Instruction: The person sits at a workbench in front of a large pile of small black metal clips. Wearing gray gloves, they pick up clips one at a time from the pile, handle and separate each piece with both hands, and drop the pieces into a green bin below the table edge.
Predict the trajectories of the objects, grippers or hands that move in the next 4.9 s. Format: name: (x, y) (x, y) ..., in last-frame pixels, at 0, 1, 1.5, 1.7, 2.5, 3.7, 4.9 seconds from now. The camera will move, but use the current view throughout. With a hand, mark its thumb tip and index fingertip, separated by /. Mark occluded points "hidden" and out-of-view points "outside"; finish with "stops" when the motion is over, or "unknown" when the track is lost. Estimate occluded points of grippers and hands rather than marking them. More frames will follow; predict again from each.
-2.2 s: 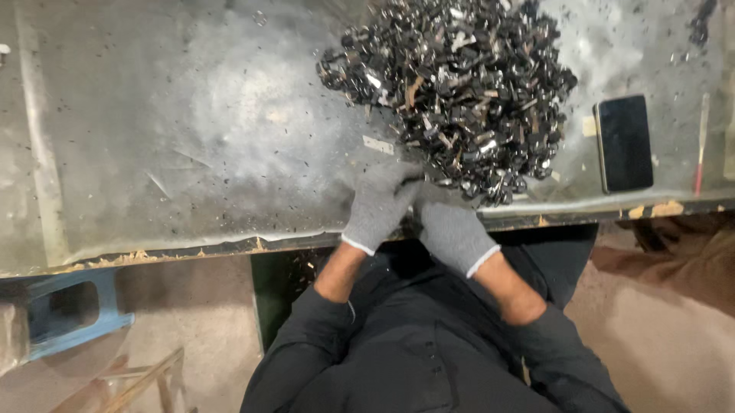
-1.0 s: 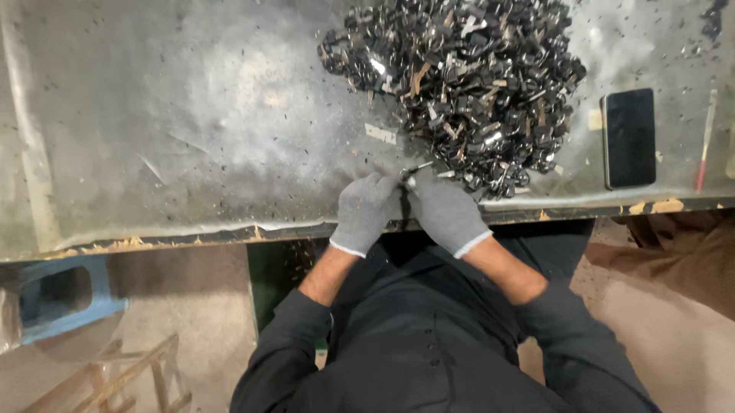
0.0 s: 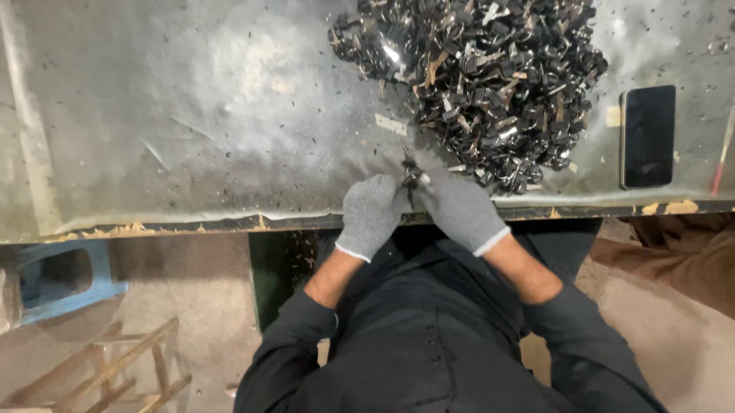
small metal trimming tool: (424, 179) (413, 179) (414, 175) hidden hidden (411, 200) (422, 179)
black clip with metal prong: hidden hidden hidden hidden hidden (425, 153) (413, 167)
left hand: (400, 193)/(396, 190) (398, 182)/(397, 174) (399, 182)/(393, 172) (396, 178)/(392, 174) (395, 187)/(393, 182) (412, 169)/(416, 145) (408, 188)/(401, 190)
right hand: (419, 196)/(424, 184) (427, 185)/(437, 182) (416, 185)/(420, 171) (427, 184)/(423, 169) (419, 188)/(424, 189) (411, 209)/(421, 198) (428, 185)/(438, 178)

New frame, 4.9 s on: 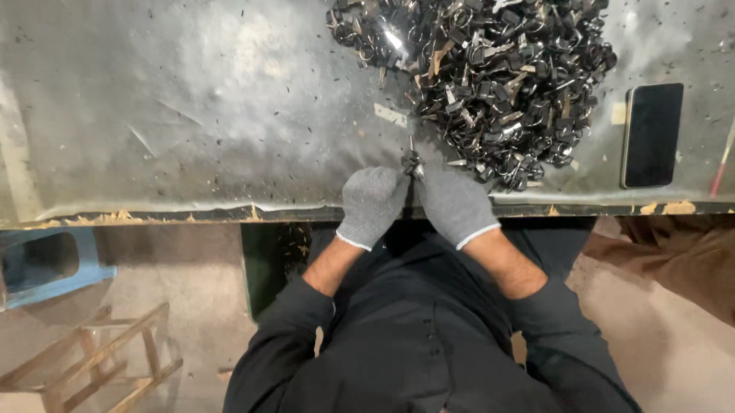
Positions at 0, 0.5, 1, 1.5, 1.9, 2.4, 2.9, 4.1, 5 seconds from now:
small metal trimming tool: (419, 172) (422, 177) (406, 193) (408, 169) (416, 174) (418, 183) (440, 184) (454, 196) (438, 193)
black clip with metal prong: hidden hidden (410, 164) (398, 152) (406, 158) (399, 172) hidden hidden hidden
left hand: (405, 181)/(397, 183) (405, 182)/(401, 181) (406, 163)/(414, 147) (393, 175)/(408, 156) (398, 178)/(394, 175) (388, 185)/(383, 178) (409, 121)/(410, 99) (411, 202)/(402, 189) (407, 195)/(402, 170)
right hand: (426, 179)/(435, 171) (411, 192)/(410, 180) (406, 198)/(419, 193) (421, 179)/(424, 173) (419, 182)/(434, 176) (409, 196)/(417, 180) (429, 191)/(437, 167) (436, 193)/(446, 176) (422, 190)/(427, 160)

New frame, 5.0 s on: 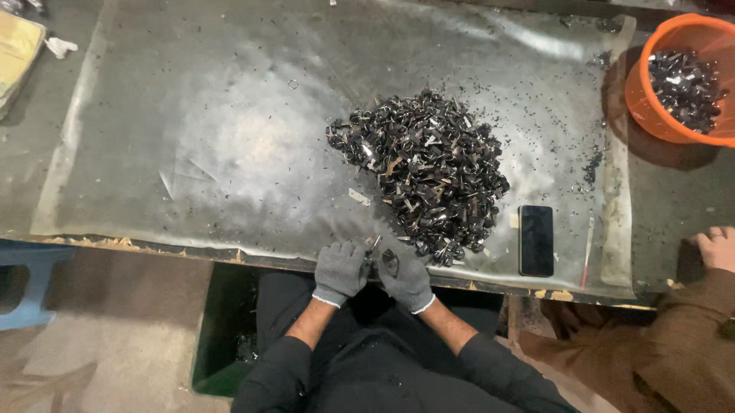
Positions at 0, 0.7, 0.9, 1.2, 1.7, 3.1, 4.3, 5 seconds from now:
black clip with metal prong: (371, 252) (379, 268) (380, 267) (383, 263) (378, 233) (379, 233) (372, 227) (369, 229)
left hand: (367, 264)/(365, 242) (371, 279)/(372, 266) (372, 284)/(375, 270) (368, 265)/(375, 256) (372, 245)/(366, 227) (368, 244)/(369, 239) (370, 240)/(363, 237) (356, 244)/(364, 234)
right hand: (379, 259)/(384, 235) (388, 275)/(387, 254) (385, 281)/(388, 254) (388, 271)/(398, 242) (379, 261)/(389, 249) (386, 252)/(387, 249) (383, 250)/(383, 232) (375, 263)/(376, 250)

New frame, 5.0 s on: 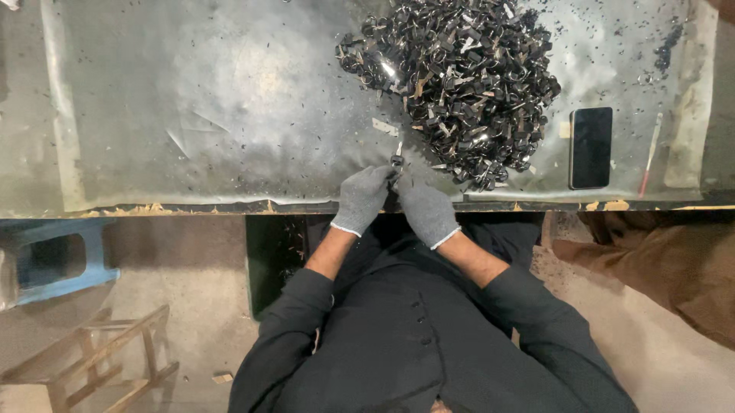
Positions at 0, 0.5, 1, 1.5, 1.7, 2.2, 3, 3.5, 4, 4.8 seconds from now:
left hand: (386, 178)/(393, 166) (387, 181)/(393, 164) (395, 182)/(389, 178) (395, 185)/(392, 182) (400, 191)/(392, 184) (403, 172)/(399, 151) (394, 175)/(396, 166) (396, 176)/(397, 167) (392, 176)/(391, 151) (393, 184)/(391, 181)
right hand: (407, 194)/(406, 180) (411, 190)/(409, 168) (416, 200)/(417, 183) (407, 182)/(411, 150) (404, 186)/(412, 177) (411, 179)/(425, 173) (407, 185)/(414, 177) (416, 176)/(416, 171) (409, 183)/(412, 151) (413, 186)/(417, 180)

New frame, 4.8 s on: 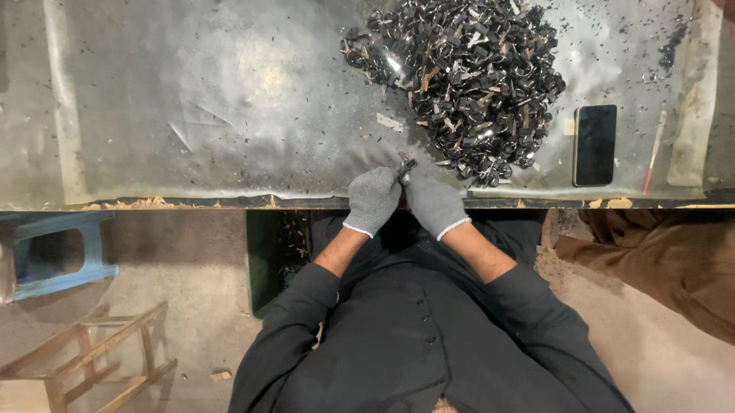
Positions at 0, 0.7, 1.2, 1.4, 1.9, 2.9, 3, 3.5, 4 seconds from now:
left hand: (395, 181)/(394, 178) (421, 136)/(424, 113) (406, 175)/(397, 165) (405, 174)/(401, 162) (402, 174)/(400, 168) (403, 172)/(404, 164) (402, 175)/(403, 165) (393, 174)/(394, 166) (395, 182)/(392, 180)
right hand: (415, 183)/(419, 177) (411, 184)/(422, 179) (415, 186)/(421, 166) (413, 186)/(417, 168) (412, 186)/(420, 170) (427, 171)/(425, 141) (414, 176)/(419, 169) (408, 176)/(415, 160) (404, 192)/(413, 191)

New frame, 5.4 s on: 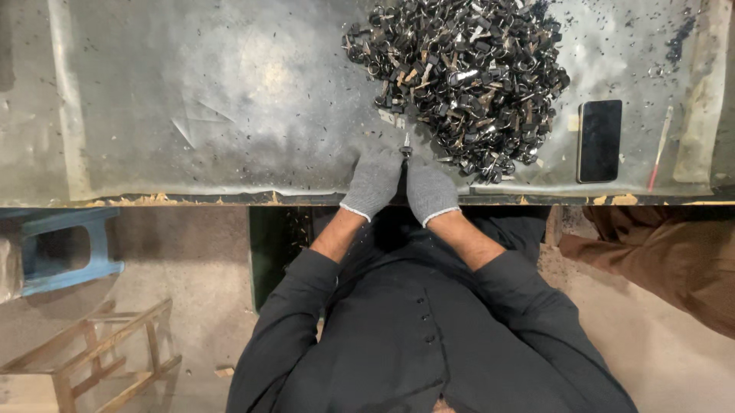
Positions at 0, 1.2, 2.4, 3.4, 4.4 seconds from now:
left hand: (397, 164)/(400, 157) (400, 165)/(403, 154) (401, 161)/(403, 152) (396, 169)/(388, 144) (399, 172)/(396, 169)
right hand: (417, 169)/(421, 165) (421, 164)/(422, 157) (415, 163)/(423, 162) (408, 164)/(412, 148) (415, 166)/(425, 168)

